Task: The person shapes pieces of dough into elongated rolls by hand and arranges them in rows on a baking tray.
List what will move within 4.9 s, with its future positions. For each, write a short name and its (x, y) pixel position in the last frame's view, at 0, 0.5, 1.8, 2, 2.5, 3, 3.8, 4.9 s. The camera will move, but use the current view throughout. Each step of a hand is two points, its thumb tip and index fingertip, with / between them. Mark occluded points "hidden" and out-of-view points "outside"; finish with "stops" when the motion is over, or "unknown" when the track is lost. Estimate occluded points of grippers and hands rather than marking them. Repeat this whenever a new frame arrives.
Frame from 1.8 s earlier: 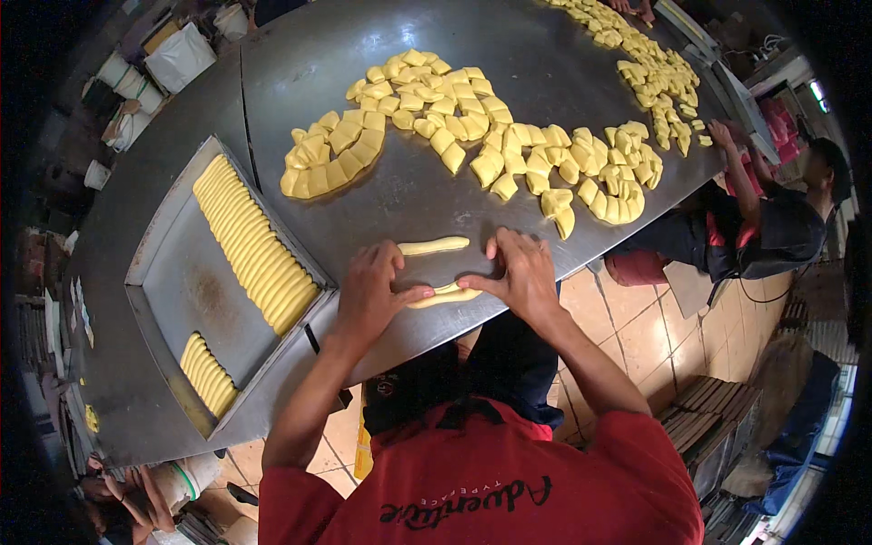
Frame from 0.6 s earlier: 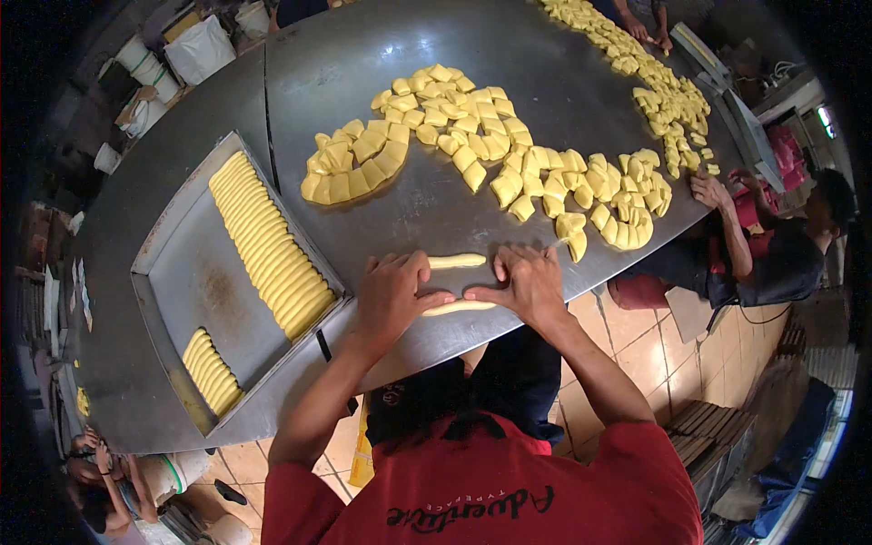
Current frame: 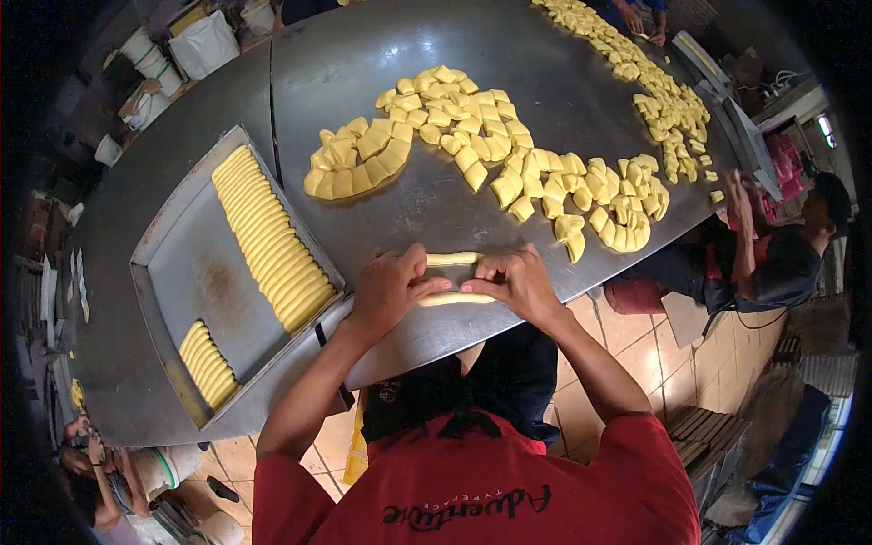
yellow dough roll: (455, 298) (456, 294) (448, 266) stops
yellow dough piece: (575, 247) (575, 247) (575, 247) (575, 247) (574, 246) (503, 301) (470, 292) (464, 307)
left hand: (451, 294)/(416, 273) (438, 287)/(404, 280) (423, 275)/(425, 254) (415, 278)/(419, 254) (495, 296)/(496, 248) (475, 302)/(476, 282) (471, 295)/(471, 265) (457, 299)/(459, 279)
right hand: (460, 295)/(491, 285) (467, 291)/(500, 282) (476, 275)/(462, 246) (488, 270)/(471, 249) (562, 244)/(583, 220) (507, 310)/(503, 271) (468, 303)/(464, 274) (467, 306)/(466, 282)

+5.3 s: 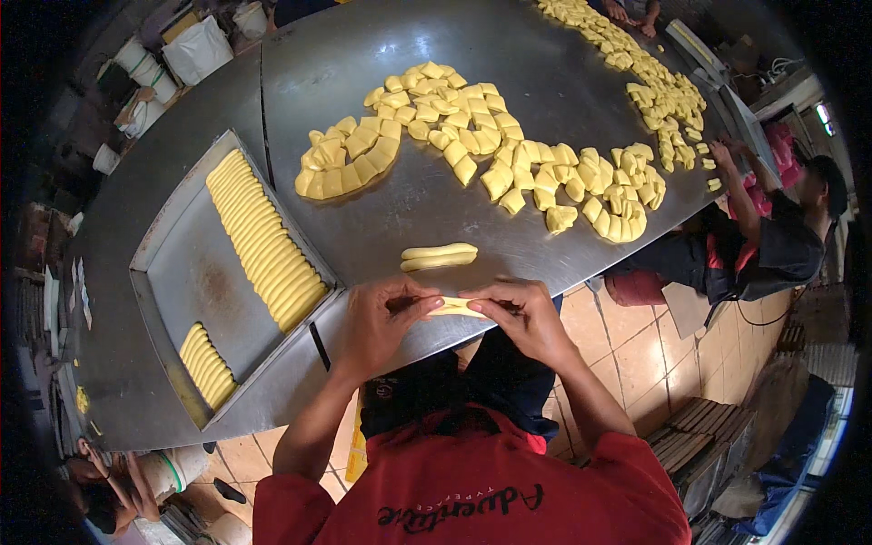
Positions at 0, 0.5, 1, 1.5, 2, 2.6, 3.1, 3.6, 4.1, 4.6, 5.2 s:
yellow dough piece: (454, 307) (449, 308) (448, 308) (449, 308) (447, 308) (448, 307) (446, 304) (448, 299) (445, 295) (449, 289) (440, 271)
left hand: (436, 305)/(437, 296) (432, 308)/(423, 301) (428, 297)/(400, 278) (427, 300)/(406, 282) (440, 305)/(421, 288) (447, 300)/(423, 285) (446, 295)/(408, 277) (441, 291)/(403, 275) (425, 287)/(395, 277) (421, 297)/(414, 281) (418, 279)/(415, 252)
right hand: (472, 306)/(466, 290) (463, 303)/(462, 293) (470, 290)/(493, 275) (468, 297)/(491, 286) (463, 302)/(481, 291) (457, 299)/(478, 290) (455, 297)/(484, 285) (457, 284)/(488, 277) (464, 282)/(493, 273) (470, 296)/(472, 280) (464, 277)/(467, 238)

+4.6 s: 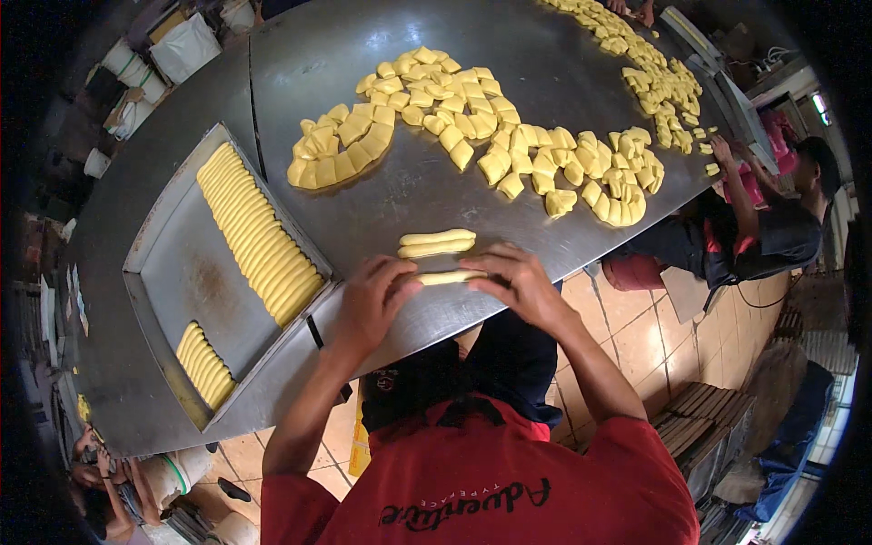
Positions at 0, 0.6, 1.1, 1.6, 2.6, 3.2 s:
yellow dough roll: (437, 236) (437, 236) (432, 235) (395, 256) (247, 353) hidden
yellow dough roll: (437, 248) (437, 248) (431, 247) (388, 278) (250, 360) hidden
yellow dough piece: (447, 277) (437, 258) (437, 257) (427, 273) (271, 358) hidden
left hand: (418, 286)/(410, 269) (415, 267)/(410, 240) (413, 244)/(409, 232) (408, 253)/(404, 221) (254, 374)/(247, 359) (241, 346)/(243, 356)
right hand: (468, 283)/(470, 266) (462, 264)/(464, 224) (460, 241)/(468, 224) (441, 251)/(426, 231) (279, 335)/(267, 326) (259, 346)/(265, 340)

